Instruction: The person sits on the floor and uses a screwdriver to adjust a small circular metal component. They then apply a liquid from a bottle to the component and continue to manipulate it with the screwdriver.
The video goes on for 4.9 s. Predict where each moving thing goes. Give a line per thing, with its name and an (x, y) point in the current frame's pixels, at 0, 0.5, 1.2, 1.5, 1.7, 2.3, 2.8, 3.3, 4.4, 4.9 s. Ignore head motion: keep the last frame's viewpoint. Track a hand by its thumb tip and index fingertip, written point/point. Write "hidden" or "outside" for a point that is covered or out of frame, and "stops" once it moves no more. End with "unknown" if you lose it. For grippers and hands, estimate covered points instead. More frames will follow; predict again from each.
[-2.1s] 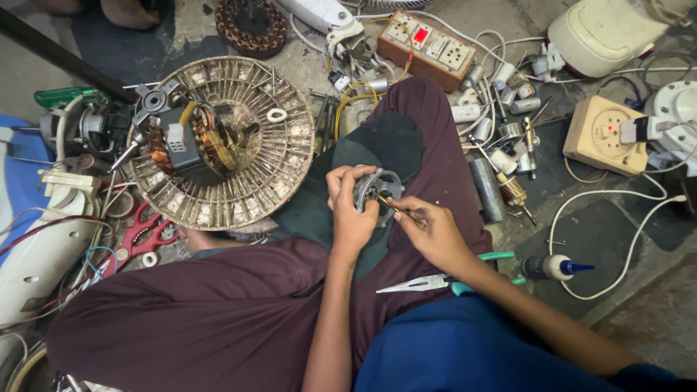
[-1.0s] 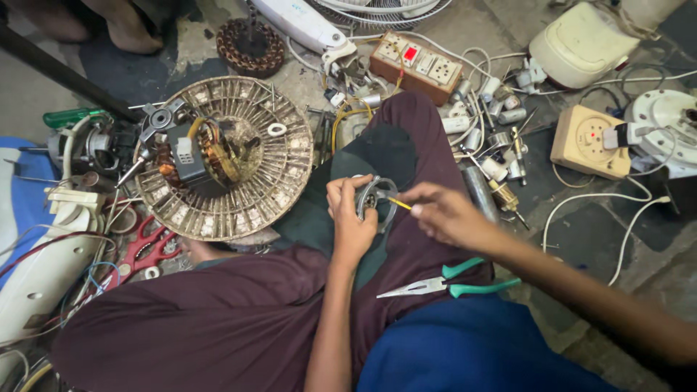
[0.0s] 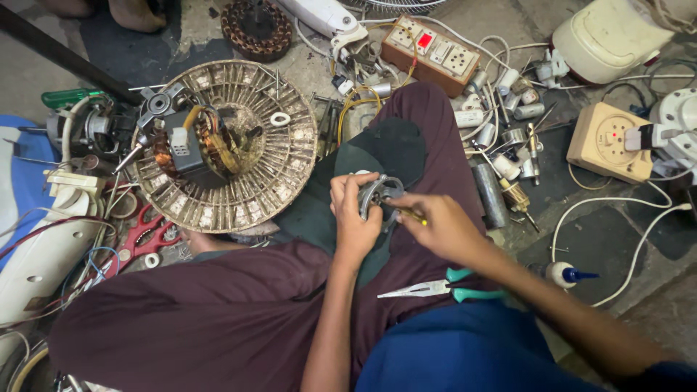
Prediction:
yellow-handled screwdriver: (412, 213) (396, 205) (399, 210) (399, 212) (401, 212) (400, 212) (404, 202) (402, 216) (405, 213) (403, 209)
left hand: (371, 207)/(372, 176) (367, 202)/(367, 173) (368, 205)/(367, 175) (368, 206)/(368, 175) (368, 206)/(368, 176) (368, 206)/(367, 177) (365, 203)/(363, 174) (363, 202)/(363, 176) (355, 185)/(362, 173) (363, 186)/(367, 175)
right hand: (400, 220)/(392, 204) (400, 205)/(388, 199) (399, 216)/(390, 203) (397, 216)/(389, 206) (398, 217)/(389, 207) (399, 218)/(389, 207) (393, 202)/(385, 197) (408, 220)/(394, 210) (398, 220)/(390, 201) (393, 215)/(388, 206)

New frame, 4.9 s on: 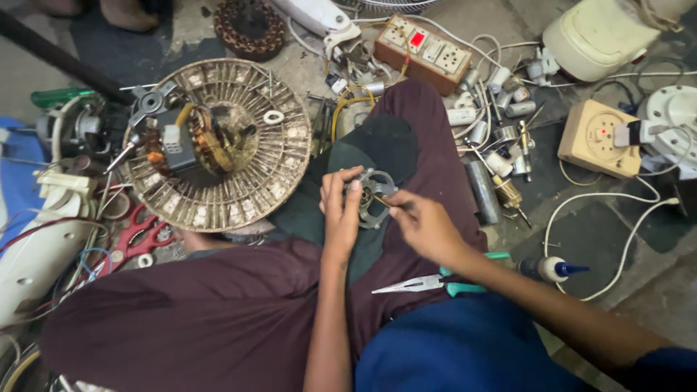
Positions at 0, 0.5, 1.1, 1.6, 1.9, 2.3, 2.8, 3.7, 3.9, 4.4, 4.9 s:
yellow-handled screwdriver: (396, 206) (400, 217) (385, 208) (380, 218) (379, 219) (406, 207) (403, 210) (403, 211) (399, 206) (390, 220) (400, 217)
right hand: (387, 211)/(382, 203) (395, 222)/(385, 207) (383, 214)/(377, 203) (381, 226)/(374, 209) (379, 233)/(373, 213) (406, 215)/(395, 200) (402, 221)/(395, 202) (402, 220)/(394, 202) (394, 214)/(386, 199) (382, 223)/(377, 201) (394, 222)/(386, 202)

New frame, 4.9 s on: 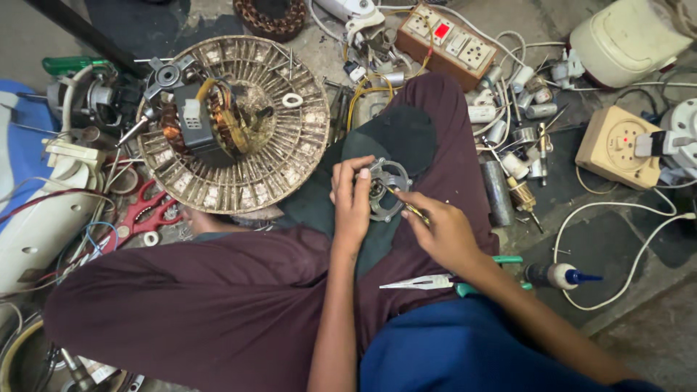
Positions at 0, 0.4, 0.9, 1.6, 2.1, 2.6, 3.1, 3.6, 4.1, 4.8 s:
round metal motor end cover: (383, 188) (384, 188) (385, 187) (386, 188) (385, 186) (384, 190) (384, 190) (383, 187) (371, 188) (367, 182)
yellow-handled screwdriver: (412, 208) (401, 206) (409, 222) (393, 214) (394, 220) (408, 205) (408, 196) (446, 182) (416, 196) (416, 196)
left hand: (364, 171)/(370, 162) (366, 171)/(371, 161) (365, 170)/(371, 161) (365, 171)/(371, 162) (368, 173)/(373, 162) (367, 174)/(373, 164) (368, 174)/(373, 164) (361, 168)/(372, 160) (341, 166)/(352, 159) (341, 164)/(347, 166)
right hand: (405, 213)/(399, 192) (402, 214)/(394, 195) (406, 229)/(401, 207) (391, 211)/(386, 197) (388, 210)/(386, 198) (402, 196)/(395, 192) (402, 190)/(393, 189) (453, 190)/(462, 160) (312, 110)/(301, 84) (545, 188)/(556, 183)

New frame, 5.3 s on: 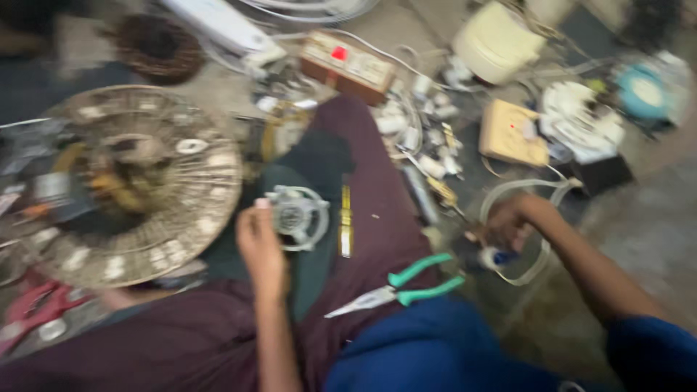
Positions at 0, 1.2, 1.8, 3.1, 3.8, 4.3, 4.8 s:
plastic bottle with blue nozzle: (492, 256) (294, 173) (291, 176) (302, 164) (304, 173) (293, 178) (307, 171)
left hand: (264, 204)/(276, 211) (267, 209)/(277, 207) (273, 204)/(280, 203) stops
right hand: (476, 231)/(499, 238) (327, 170)/(337, 124) (319, 173)/(327, 139) (323, 162)/(331, 132) (325, 171)/(333, 138) (313, 176)/(321, 142) (322, 172)/(332, 138)

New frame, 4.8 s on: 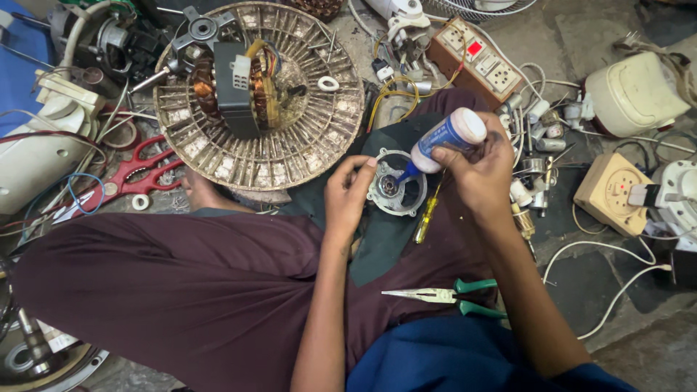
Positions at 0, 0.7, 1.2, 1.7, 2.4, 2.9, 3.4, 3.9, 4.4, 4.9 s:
round metal motor end cover: (396, 183) (395, 183) (394, 183) (395, 184) (403, 190) (396, 186) (399, 186) (408, 196) stops
yellow-handled screwdriver: (429, 209) (429, 209) (429, 209) (429, 209) (429, 209) (429, 209) (467, 200) (436, 208) (432, 205) (431, 205)
plastic bottle with blue nozzle: (445, 143) (444, 142) (434, 138) (435, 139) (544, 212) (542, 224) (540, 239) (536, 260) stops
left hand: (371, 165)/(374, 166) (372, 165)/(376, 166) (371, 165)/(373, 165) (371, 166)/(374, 166) (386, 172)/(382, 173) (378, 172)/(378, 174) (379, 172)/(378, 173) (394, 178)/(385, 173) stops
right hand: (435, 151)/(460, 122) (434, 150)/(457, 121) (424, 146)/(449, 117) (424, 147)/(449, 119) (542, 198)/(533, 202) (480, 235)/(492, 232) (465, 195)/(455, 192) (437, 218)/(432, 199) (431, 217)/(426, 197) (434, 218)/(426, 199)

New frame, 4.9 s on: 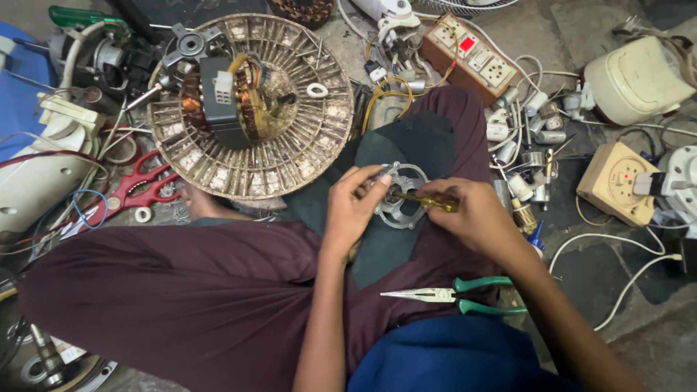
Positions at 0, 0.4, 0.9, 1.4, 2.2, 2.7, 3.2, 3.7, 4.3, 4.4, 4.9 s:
round metal motor end cover: (401, 195) (403, 195) (390, 202) (389, 190) (339, 36) (338, 49) stops
yellow-handled screwdriver: (427, 200) (425, 207) (453, 218) (427, 218) stops
metal motor end cover with rod: (190, 45) (190, 45) (190, 45) (190, 45) (190, 45) (190, 45) (192, 46) outside (388, 191) (377, 185) (380, 191)
small white washer: (316, 90) (316, 90) (316, 90) (316, 90) (316, 90) (316, 90) (314, 92) (348, 65) (461, 185) (448, 198) (454, 198)
left hand: (389, 180)/(384, 170) (389, 180)/(382, 174) (362, 179)/(370, 171) (359, 180)/(366, 179) (361, 190)/(368, 189) (184, 122)/(167, 112) (188, 38)/(178, 27) outside (354, 179)/(382, 163) (346, 169)/(381, 162) (356, 170)/(373, 169)
right hand: (432, 213)/(423, 194) (423, 218)/(418, 199) (475, 222)/(490, 171) (394, 238)/(424, 151) (331, 57)/(360, 17) (344, 61)/(351, 32) (316, 87)/(321, 80) (350, 67)/(352, 53) (464, 179)/(466, 167) (454, 195)/(456, 185) (456, 196)/(461, 186)

